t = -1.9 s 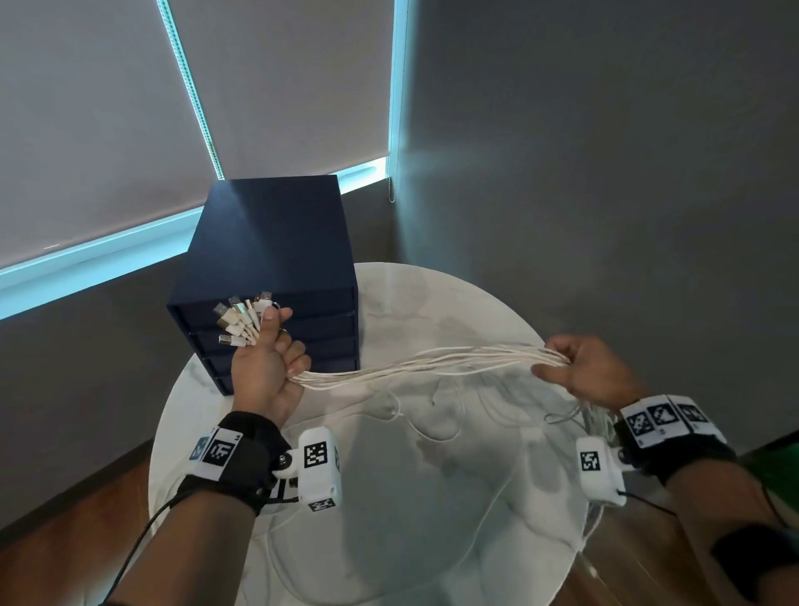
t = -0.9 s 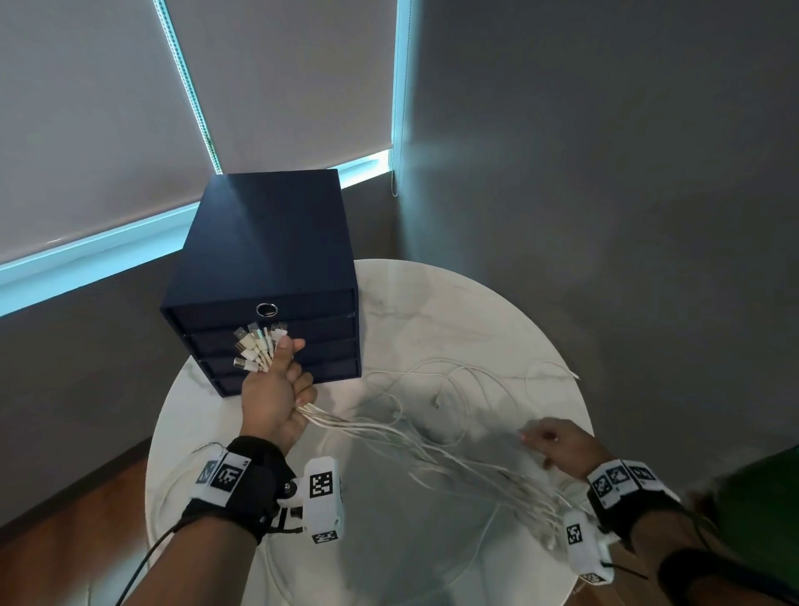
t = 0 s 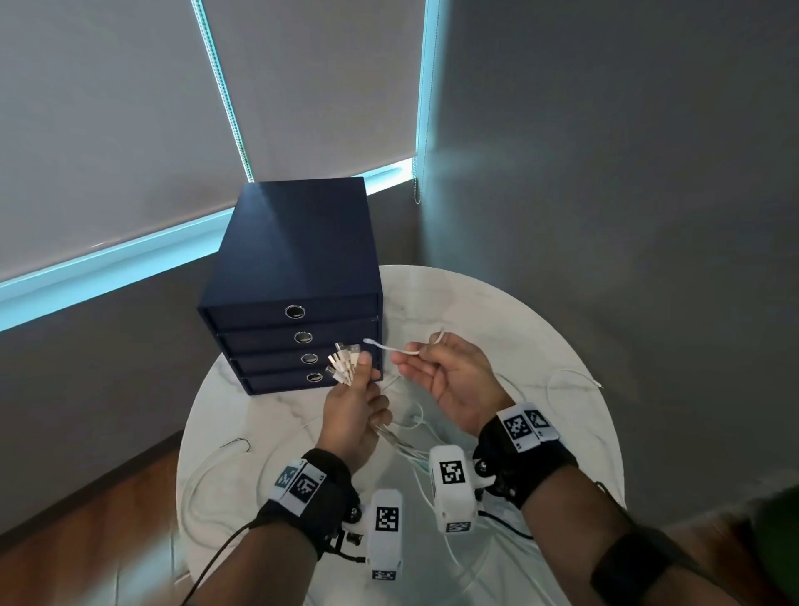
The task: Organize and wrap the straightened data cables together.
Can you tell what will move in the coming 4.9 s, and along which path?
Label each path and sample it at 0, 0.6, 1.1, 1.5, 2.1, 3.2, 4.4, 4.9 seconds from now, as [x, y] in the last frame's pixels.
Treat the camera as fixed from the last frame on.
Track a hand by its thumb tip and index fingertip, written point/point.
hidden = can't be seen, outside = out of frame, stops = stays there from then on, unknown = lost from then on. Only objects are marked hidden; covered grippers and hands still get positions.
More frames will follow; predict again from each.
bundle of white data cables: [390, 431] [389, 447] [392, 450] [398, 462] [383, 444] [384, 524] [352, 464] [395, 420]
left hand: [366, 354]/[378, 377] [351, 364]/[346, 384] [387, 360]/[393, 373] [410, 402]/[411, 404] [381, 360]/[387, 369] [329, 448]/[323, 473] [363, 397]/[354, 399] [345, 345]/[334, 343]
right hand: [417, 354]/[428, 349] [482, 417]/[475, 409] [418, 390]/[410, 401] [431, 345]/[414, 347] [395, 418]/[392, 427] [557, 342]/[541, 339] [364, 509]/[367, 489] [492, 474]/[502, 484]

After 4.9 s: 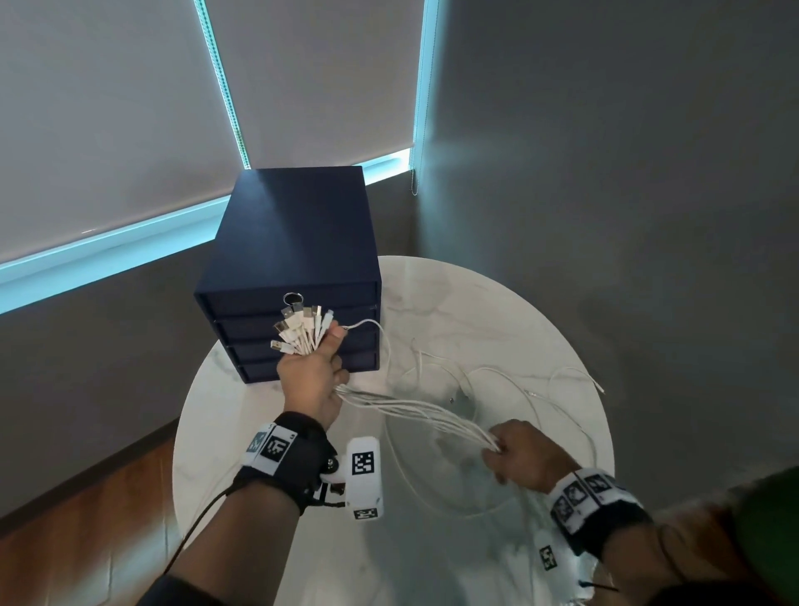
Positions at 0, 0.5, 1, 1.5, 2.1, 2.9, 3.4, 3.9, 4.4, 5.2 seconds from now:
bundle of white data cables: [393, 406] [438, 409] [435, 445] [402, 417] [411, 439] [384, 428] [378, 463] [391, 433] [380, 415] [380, 451]
left hand: [344, 332]/[334, 330] [353, 332]/[340, 327] [370, 364]/[363, 359] [383, 341]/[375, 336] [361, 349]/[351, 344] [393, 363]/[384, 362] [343, 386]/[328, 391] [381, 345]/[375, 353] [364, 331]/[378, 340] [376, 371]/[374, 381]
right hand: [488, 459]/[497, 469] [596, 454]/[597, 446] [584, 537]/[586, 503] [447, 405]/[445, 387] [540, 332]/[542, 332] [407, 349]/[399, 359] [571, 256]/[567, 241] [459, 303]/[451, 307] [381, 353]/[376, 367] [454, 352]/[436, 346]

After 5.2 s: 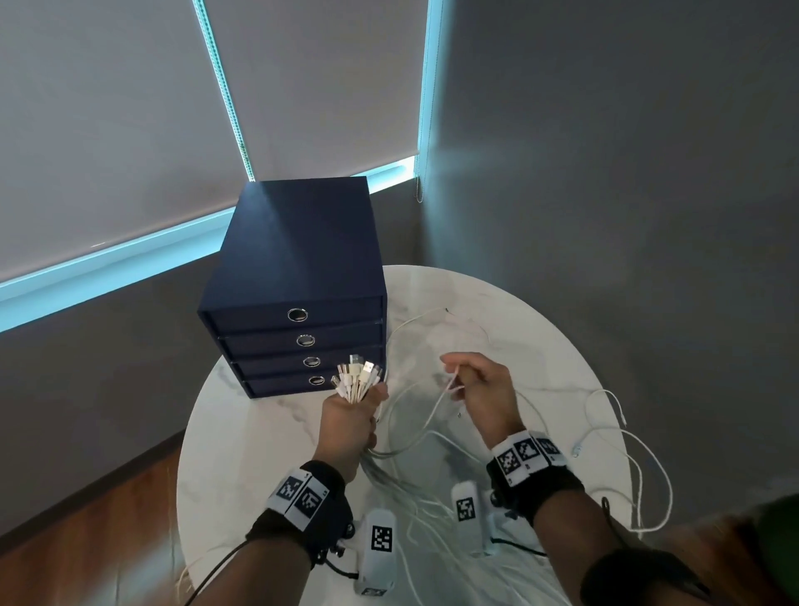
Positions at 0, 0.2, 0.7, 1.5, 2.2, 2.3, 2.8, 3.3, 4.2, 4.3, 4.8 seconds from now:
bundle of white data cables: [387, 472] [384, 463] [398, 472] [378, 464] [380, 463] [379, 464] [371, 507] [386, 463] [379, 510] [379, 509] [386, 510]
left hand: [382, 388]/[380, 399] [384, 377]/[394, 390] [416, 437]/[411, 457] [393, 392]/[393, 398] [401, 387]/[399, 396] [402, 395]/[399, 396] [380, 442]/[377, 443] [406, 383]/[405, 387] [371, 451]/[371, 454] [368, 450]/[369, 454] [367, 442]/[364, 446]
right hand: [462, 369]/[444, 362] [399, 403]/[386, 412] [441, 330]/[425, 334] [417, 404]/[405, 409] [396, 423]/[391, 428] [397, 423]/[391, 430] [497, 330]/[480, 330] [403, 424]/[396, 432] [552, 243]/[558, 221] [588, 236]/[592, 219] [681, 268]/[698, 230]

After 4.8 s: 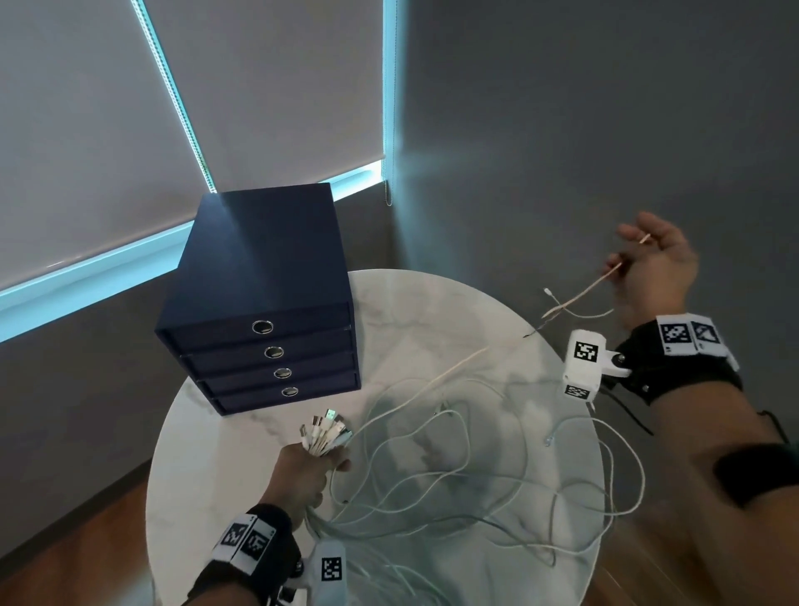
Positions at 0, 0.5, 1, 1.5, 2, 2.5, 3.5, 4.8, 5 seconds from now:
bundle of white data cables: [362, 519] [377, 506] [385, 404] [396, 398] [435, 431] [411, 465] [344, 488] [337, 445] [332, 447]
left hand: [343, 451]/[340, 456] [385, 408]/[384, 413] [388, 293]/[404, 296] [281, 298]/[301, 299] [300, 361]/[312, 381] [318, 399]/[308, 429] [326, 436]/[334, 441] [336, 404]/[334, 415] [316, 404]/[322, 420]
right hand: [630, 258]/[642, 221] [597, 374]/[613, 380] [345, 455]/[359, 450] [514, 464]/[533, 471] [598, 418]/[605, 436] [555, 458]/[555, 464] [292, 414]/[283, 392] [329, 458]/[341, 463] [332, 460]/[346, 459]

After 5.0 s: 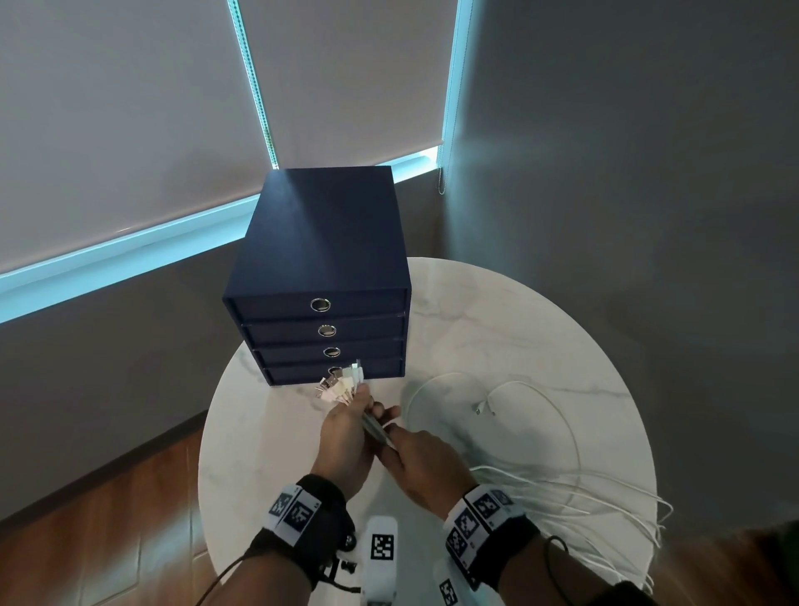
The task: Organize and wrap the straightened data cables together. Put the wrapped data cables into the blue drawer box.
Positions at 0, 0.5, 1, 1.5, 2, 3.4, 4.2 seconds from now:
bundle of white data cables: [378, 431] [407, 488] [426, 512] [420, 510] [388, 508] [423, 490] [396, 477]
single white data cable: [531, 389] [531, 389] [460, 383] [428, 394] [458, 398] [518, 403] hidden
left hand: [366, 387]/[372, 403] [352, 409]/[348, 424] [351, 437]/[353, 452] [351, 435]/[354, 451] [351, 432]/[359, 450] [312, 393]/[322, 417] [386, 391]/[389, 418]
right hand: [378, 444]/[389, 444] [447, 523]/[468, 512] [491, 405]/[499, 400] [462, 407]/[463, 406] [365, 379]/[370, 387] [637, 372]/[641, 377] [325, 376]/[327, 370]

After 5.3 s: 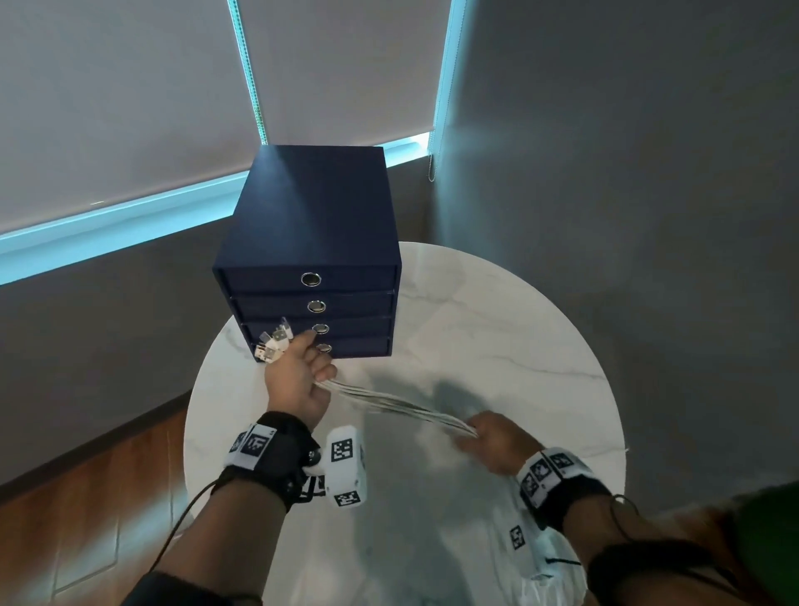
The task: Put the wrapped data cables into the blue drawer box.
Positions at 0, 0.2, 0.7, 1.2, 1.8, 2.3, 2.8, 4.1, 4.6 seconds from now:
bundle of white data cables: [387, 402] [413, 398] [431, 392] [448, 417] [375, 414] [377, 412] [574, 418] [379, 282] [335, 299]
left hand: [319, 337]/[307, 346] [292, 320]/[277, 334] [306, 341]/[288, 354] [335, 344]/[326, 351] [349, 373]/[352, 355] [367, 366]/[354, 366] [419, 366]/[403, 390] [284, 322]/[277, 376] [278, 309]/[263, 359]
right hand: [452, 438]/[465, 449] [538, 457]/[549, 465] [581, 395]/[584, 398] [343, 414]/[354, 410] [383, 427]/[398, 433] [376, 416]/[386, 422] [382, 402]/[391, 414] [456, 305]/[447, 323] [339, 346]/[358, 257]

